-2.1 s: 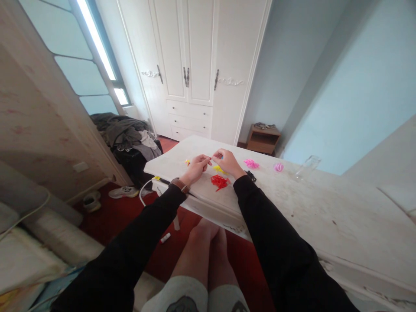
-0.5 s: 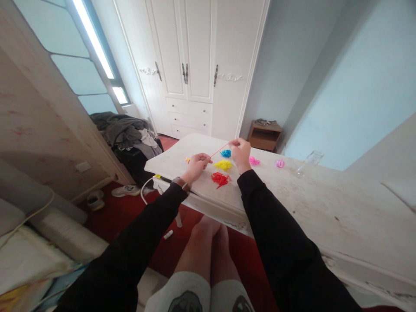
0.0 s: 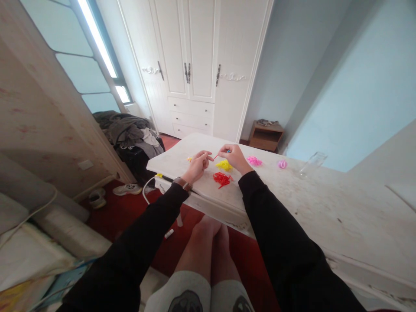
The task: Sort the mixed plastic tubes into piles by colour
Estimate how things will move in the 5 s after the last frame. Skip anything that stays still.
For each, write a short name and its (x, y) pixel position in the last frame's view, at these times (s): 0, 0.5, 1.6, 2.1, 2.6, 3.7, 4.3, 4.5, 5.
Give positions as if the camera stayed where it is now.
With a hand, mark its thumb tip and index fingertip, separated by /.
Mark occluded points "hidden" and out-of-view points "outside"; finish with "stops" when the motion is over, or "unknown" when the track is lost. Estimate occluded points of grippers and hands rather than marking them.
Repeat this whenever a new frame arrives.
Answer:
red plastic tube: (215, 157) (214, 167) hidden hidden hidden hidden hidden hidden hidden
pale pink plastic tube: hidden hidden (215, 158) (216, 156) (225, 147) (237, 143) (249, 141) hidden hidden
left hand: (210, 152)/(211, 155) (203, 144)/(210, 153) (214, 155)/(211, 159) (215, 158)/(212, 162) (215, 160)/(212, 162) (214, 164)/(214, 163) (211, 159)/(213, 157) (209, 162)/(212, 157) (209, 156)/(211, 156)
right hand: (218, 155)/(219, 156) (215, 169)/(216, 170) (217, 156)/(216, 157) (219, 154)/(218, 155) (226, 147)/(225, 149) (237, 144)/(238, 142) (250, 141)/(250, 141) unknown

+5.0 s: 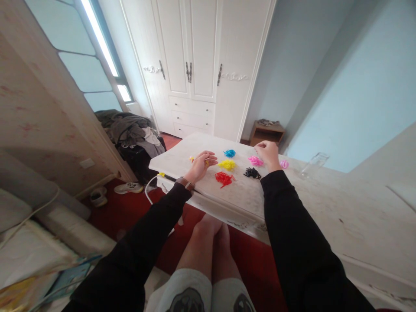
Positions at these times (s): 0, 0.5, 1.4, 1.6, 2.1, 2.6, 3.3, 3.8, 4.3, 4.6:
pale pink plastic tube: hidden hidden (218, 154) (216, 154) (218, 156) (218, 157) (235, 146) hidden hidden hidden
left hand: (211, 155)/(213, 155) (210, 146)/(215, 154) (218, 157)/(216, 158) (218, 157)/(217, 158) (218, 156)/(216, 159) (218, 155)/(216, 160) (219, 160)/(215, 164) (209, 149)/(209, 155) (186, 156)/(185, 155) (195, 159)/(195, 159)
right hand: (256, 149)/(255, 149) (212, 163)/(209, 166) (221, 155)/(218, 154) (219, 156)/(216, 154) (219, 155)/(220, 155) (219, 154)/(220, 154) (233, 144)/(234, 145) (229, 158)/(227, 159) (232, 159)/(230, 159) (233, 160)/(230, 159)

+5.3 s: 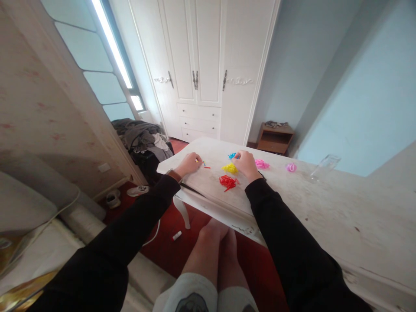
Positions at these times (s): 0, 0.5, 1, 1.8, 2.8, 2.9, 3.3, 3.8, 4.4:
left hand: (200, 163)/(201, 164) (202, 161)/(200, 161) (202, 164)/(201, 161) (202, 161)/(201, 161) (199, 162)/(203, 160) (199, 160)/(202, 158) (219, 160)/(214, 157) (222, 166)/(218, 164) (223, 166)/(220, 164)
right hand: (235, 160)/(234, 160) (234, 160)/(233, 161) (233, 161)/(232, 161) (233, 161)/(232, 163) (232, 161)/(232, 163) (232, 161)/(231, 163) (226, 161)/(224, 160) (225, 160)/(223, 161) (224, 161)/(223, 164)

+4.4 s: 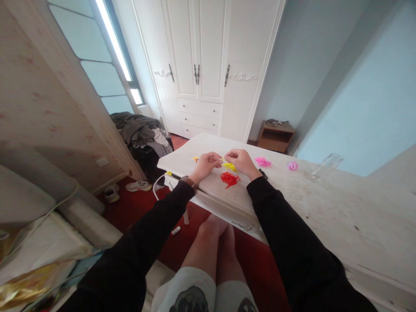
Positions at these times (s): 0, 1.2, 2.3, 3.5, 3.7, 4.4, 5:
yellow plastic tube: (223, 158) (224, 157) (232, 154) hidden hidden hidden hidden
blue plastic tube: hidden hidden hidden (223, 159) (223, 158) (227, 155) (239, 148)
right hand: (226, 158)/(225, 160) (229, 153)/(229, 155) (232, 153)/(230, 155) (226, 158)/(225, 160) (226, 158)/(226, 160) (231, 152)/(230, 154) (241, 150)/(239, 150)

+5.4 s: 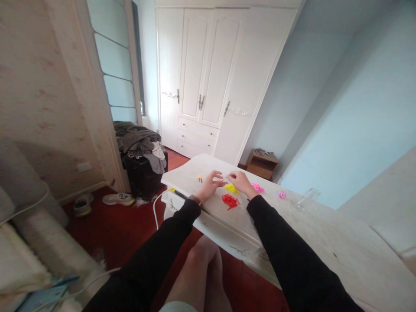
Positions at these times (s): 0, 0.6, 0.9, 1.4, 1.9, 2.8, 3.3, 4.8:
left hand: (224, 181)/(221, 176) (224, 186)/(224, 177) (227, 187)/(225, 178) (230, 184)/(225, 185) (228, 186)/(226, 187) (225, 183)/(225, 184) (226, 184)/(226, 185) (200, 179)/(202, 178)
right hand: (230, 176)/(230, 179) (226, 182)/(224, 185) (227, 184)/(226, 186) (229, 183)/(229, 184) (245, 174)/(244, 175) (230, 188)/(232, 195) (233, 177)/(236, 193) (237, 177)/(237, 187)

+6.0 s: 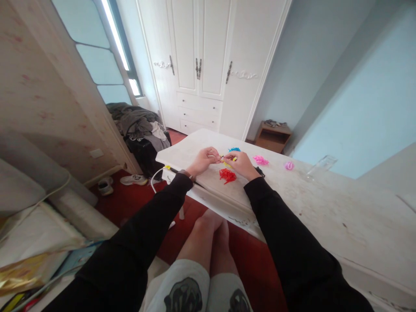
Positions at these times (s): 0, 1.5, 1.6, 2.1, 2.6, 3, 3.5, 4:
right hand: (224, 160)/(223, 161) (226, 158)/(226, 160) (226, 159)/(225, 160) (239, 150)/(238, 151) (236, 159)/(235, 159) (227, 158)/(225, 158) (224, 159)/(224, 161) (227, 156)/(227, 158)

